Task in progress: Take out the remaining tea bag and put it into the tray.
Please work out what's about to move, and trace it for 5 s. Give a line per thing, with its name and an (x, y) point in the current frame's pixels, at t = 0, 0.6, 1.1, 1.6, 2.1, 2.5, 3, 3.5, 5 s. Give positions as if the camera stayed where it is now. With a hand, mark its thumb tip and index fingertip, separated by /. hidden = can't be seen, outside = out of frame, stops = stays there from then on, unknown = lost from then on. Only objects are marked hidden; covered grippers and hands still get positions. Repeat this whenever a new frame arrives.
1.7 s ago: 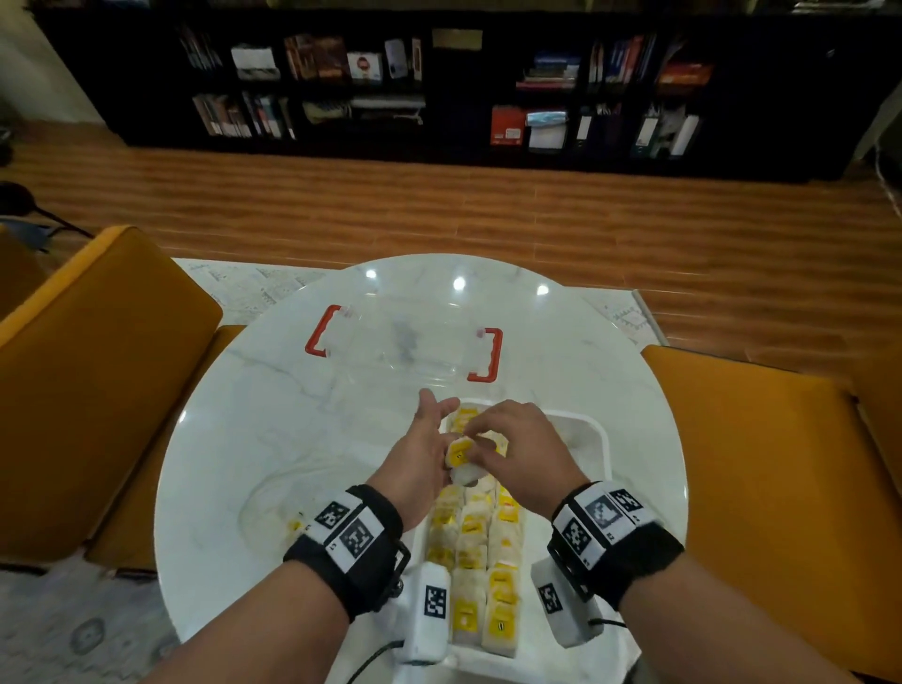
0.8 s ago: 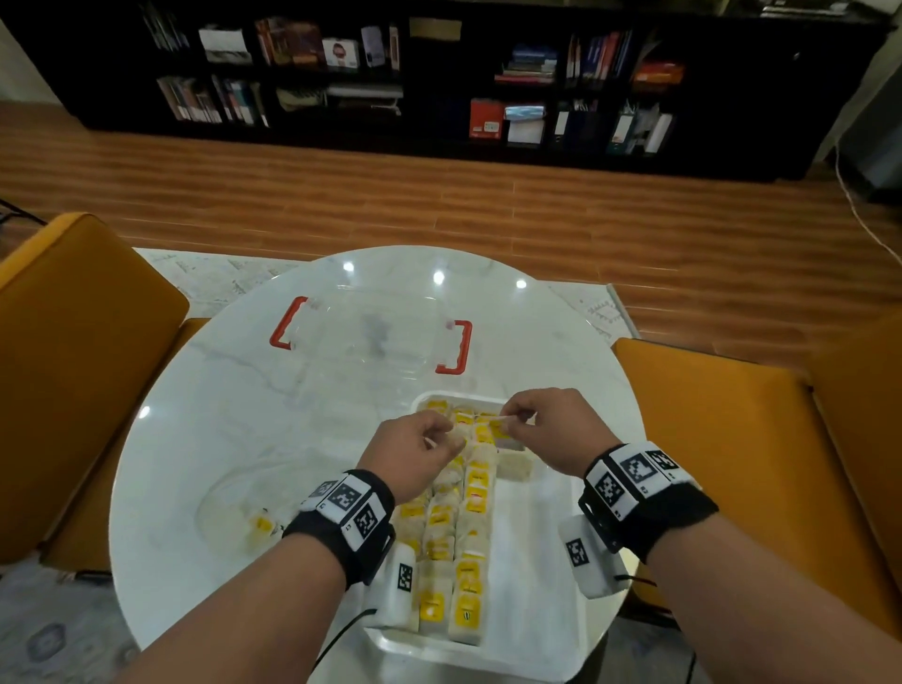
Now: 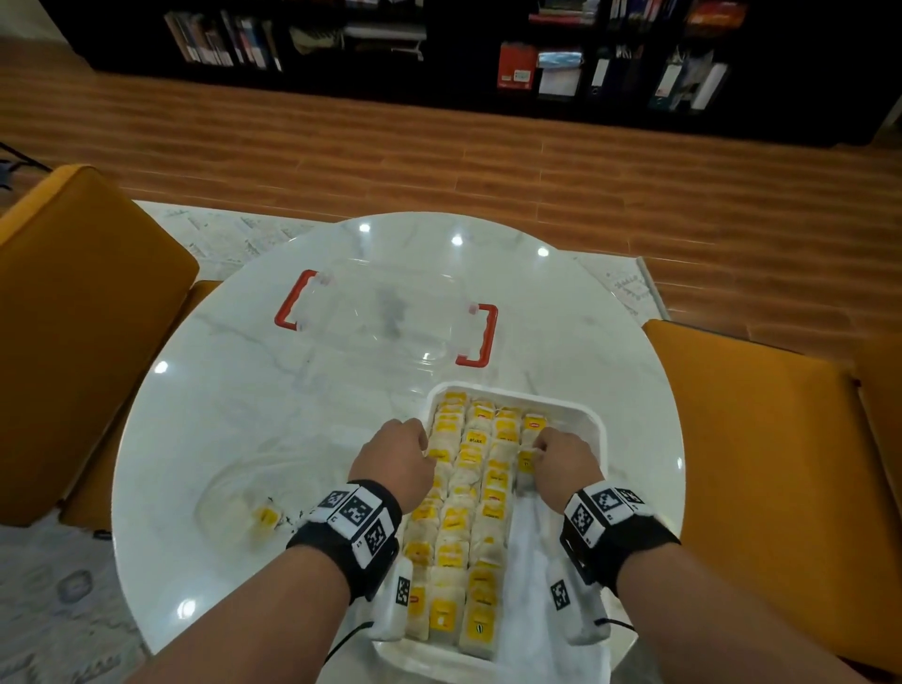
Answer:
clear plastic bag: (259, 501) (259, 501) (277, 521) (311, 503) (301, 502) (312, 503) (280, 527) (252, 531) (252, 531)
tea bag with yellow tag: (527, 465) (508, 422) (529, 463) stops
tea bag with yellow tag: hidden hidden hidden hidden hidden hidden (308, 484) (280, 467) (373, 426)
left hand: (432, 447)/(423, 443) (419, 407)/(413, 399) (247, 492)/(260, 499) (300, 577)/(324, 519) (333, 505)/(351, 485) (352, 488)/(361, 485) (305, 487)/(325, 478) (276, 476)/(299, 482) (378, 435)/(371, 451)
right hand: (546, 454)/(537, 446) (490, 416)/(495, 404) (294, 524)/(285, 501) (367, 488)/(330, 478) (348, 501)/(317, 461) (351, 501)/(326, 456) (342, 490)/(330, 461) (275, 487)/(274, 453) (377, 445)/(372, 410)

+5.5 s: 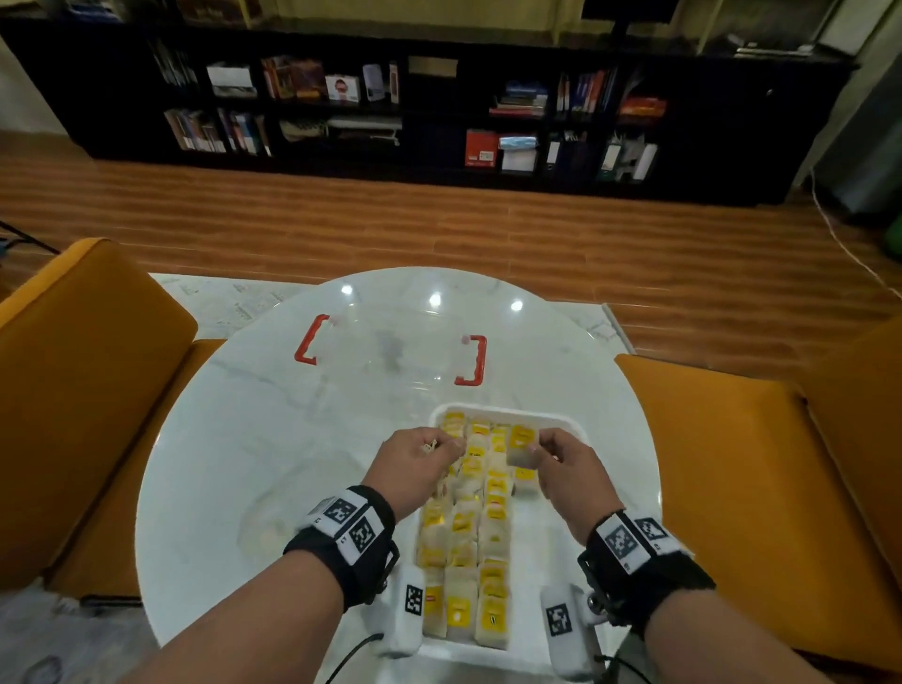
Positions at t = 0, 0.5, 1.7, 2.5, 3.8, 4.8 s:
tea bag with yellow tag: (523, 447) (531, 486) hidden hidden hidden hidden
tea bag with yellow tag: hidden hidden (439, 481) (481, 440) (524, 494) hidden
left hand: (463, 440)/(461, 457) (469, 471)/(461, 484) (420, 422)/(464, 458) (421, 452)/(420, 449) (475, 487)/(465, 487) (400, 418)/(475, 445)
right hand: (530, 447)/(522, 451) (546, 486)/(539, 493) (464, 455)/(463, 452) (488, 433)/(492, 435) (538, 488)/(534, 487) (473, 455)/(470, 450)

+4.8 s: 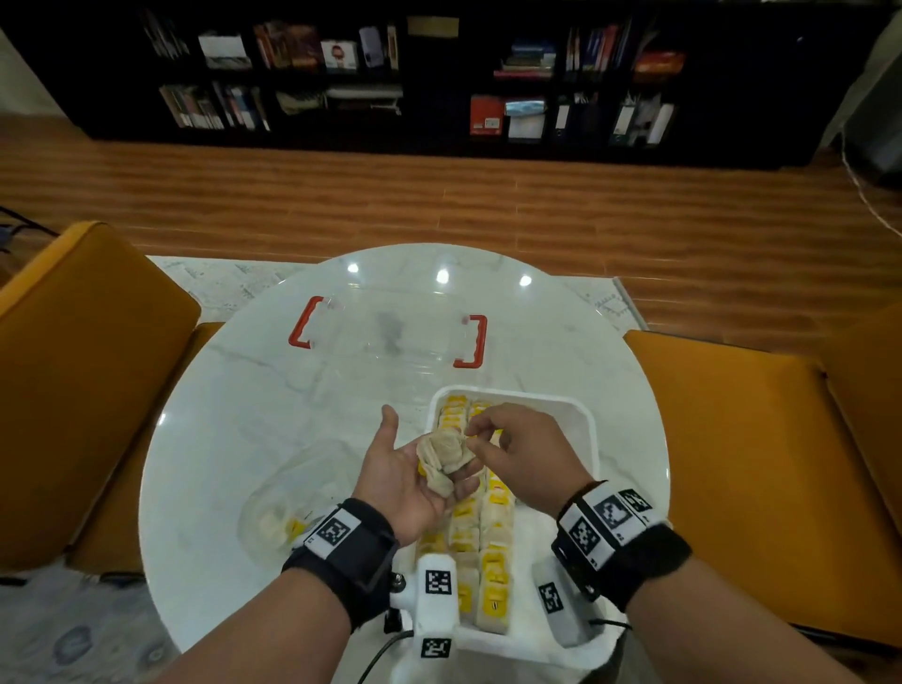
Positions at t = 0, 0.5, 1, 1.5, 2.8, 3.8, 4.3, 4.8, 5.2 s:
tea bag with yellow tag: (450, 448) (463, 467) (456, 443) (484, 429) (527, 487) (529, 500) stops
tea bag with yellow tag: hidden hidden hidden hidden hidden (473, 436) (496, 427) (479, 423) (507, 431)
left hand: (393, 404)/(472, 431) (408, 405)/(486, 438) (419, 390)/(448, 426) (497, 428)/(490, 439) (474, 482)/(462, 486) (452, 407)/(460, 424) (439, 404)/(431, 396) (492, 435)/(474, 445) (490, 441)/(480, 448)
right hand: (469, 442)/(465, 437) (457, 455)/(450, 450) (466, 434)/(460, 431) (487, 413)/(485, 417) (535, 485)/(531, 484) (478, 427)/(482, 429) (501, 415)/(505, 420) (485, 415)/(483, 416) (509, 421)/(507, 417)

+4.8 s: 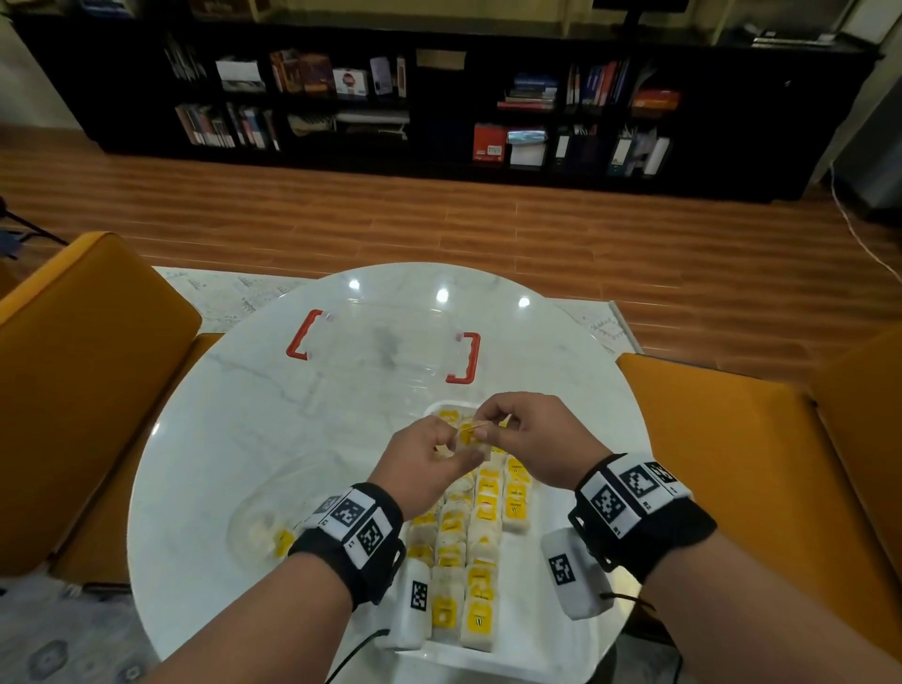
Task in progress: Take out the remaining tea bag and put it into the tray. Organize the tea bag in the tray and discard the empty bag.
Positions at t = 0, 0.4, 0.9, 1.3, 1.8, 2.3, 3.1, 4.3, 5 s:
tea bag with yellow tag: (468, 434) (495, 443) (521, 529) (515, 519) (514, 520) (514, 520) (514, 520) hidden hidden
tea bag with yellow tag: hidden hidden hidden hidden (438, 472) (469, 456) (480, 456) (516, 523) (502, 525)
left hand: (481, 448)/(463, 457) (479, 454)/(470, 461) (457, 458)/(446, 464) (457, 459)/(444, 475) (403, 402)/(470, 442) (463, 464)/(446, 438) (480, 464)/(475, 466) (452, 473)/(441, 485) (267, 511)/(293, 494)
right hand: (474, 428)/(472, 428) (498, 434)/(496, 431) (528, 514)/(522, 519) (527, 502)/(522, 505) (441, 456)/(439, 450) (465, 441)/(463, 426) (483, 443)/(477, 447) (512, 490)/(511, 486) (324, 532)/(318, 512)

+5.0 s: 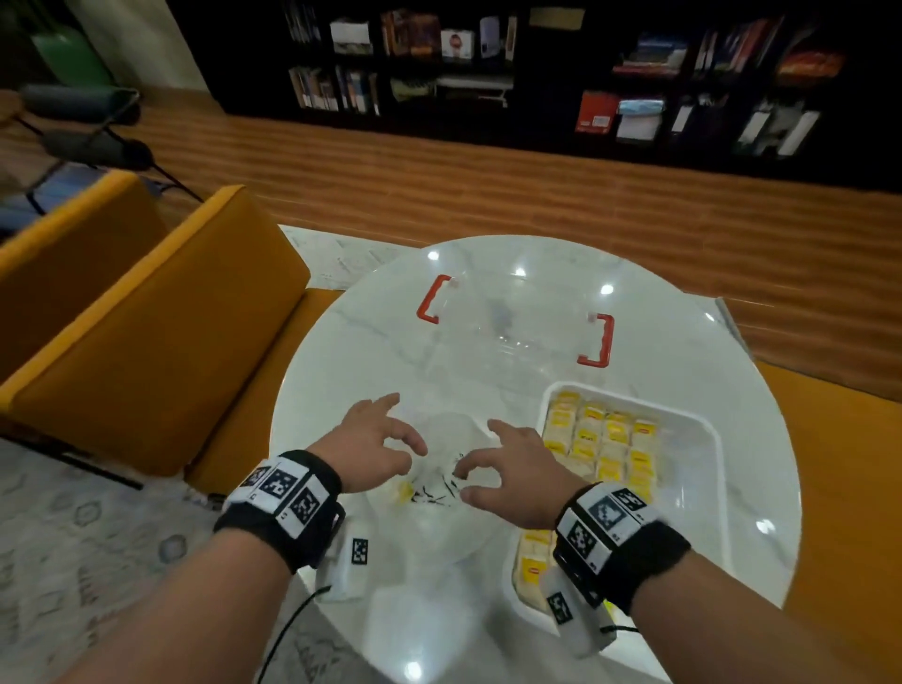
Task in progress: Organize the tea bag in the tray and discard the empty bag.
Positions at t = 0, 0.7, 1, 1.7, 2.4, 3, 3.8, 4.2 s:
clear plastic bag: (437, 477) (414, 467) (406, 453) (418, 466) (432, 484) (443, 481) stops
tea bag with yellow tag: hidden hidden hidden hidden (407, 442) (430, 423) (462, 426) (529, 430)
left hand: (406, 463)/(429, 451) (399, 437)/(390, 417) (422, 470)/(424, 457) (408, 460)/(417, 449) (410, 447)/(409, 456) (443, 420)/(452, 425) (434, 379)/(466, 426) (551, 431)/(527, 404)
right hand: (460, 492)/(451, 472) (464, 479)/(439, 411) (457, 481)/(428, 411) (473, 479)/(436, 416) (486, 501)/(465, 480) (446, 428)/(434, 418) (482, 407)/(481, 422) (551, 410)/(567, 436)

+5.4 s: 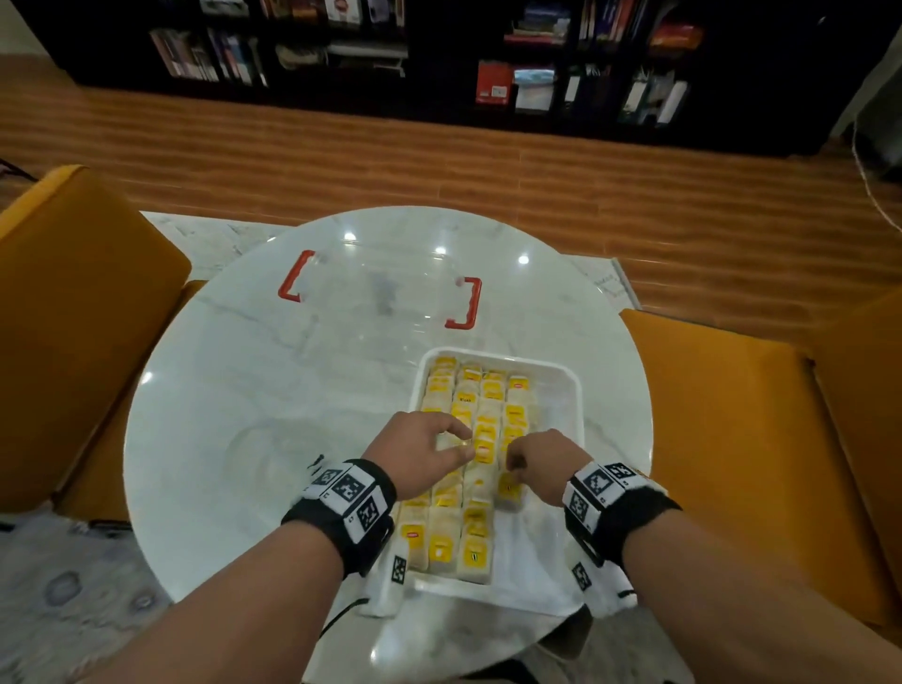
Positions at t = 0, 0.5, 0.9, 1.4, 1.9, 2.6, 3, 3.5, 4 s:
tea bag with yellow tag: hidden hidden (451, 436) (466, 416) (496, 441) (505, 486) (508, 489) (511, 493) hidden
tea bag with yellow tag: hidden hidden hidden hidden hidden hidden hidden (464, 426) (510, 495)
left hand: (474, 443)/(472, 433) (468, 448)/(458, 450) (407, 371)/(471, 417) (429, 378)/(455, 422) (511, 447)/(496, 443) (479, 445)/(469, 433) (465, 406)/(460, 430) (488, 444)/(483, 440) (458, 452)/(452, 432)
right hand: (520, 469)/(509, 471) (511, 473)/(524, 446) (465, 411)/(461, 399) (480, 413)/(475, 415) (496, 418)/(485, 422) (520, 465)/(507, 470) (511, 498)/(509, 504) (468, 413)/(470, 414) (504, 476)/(505, 479)

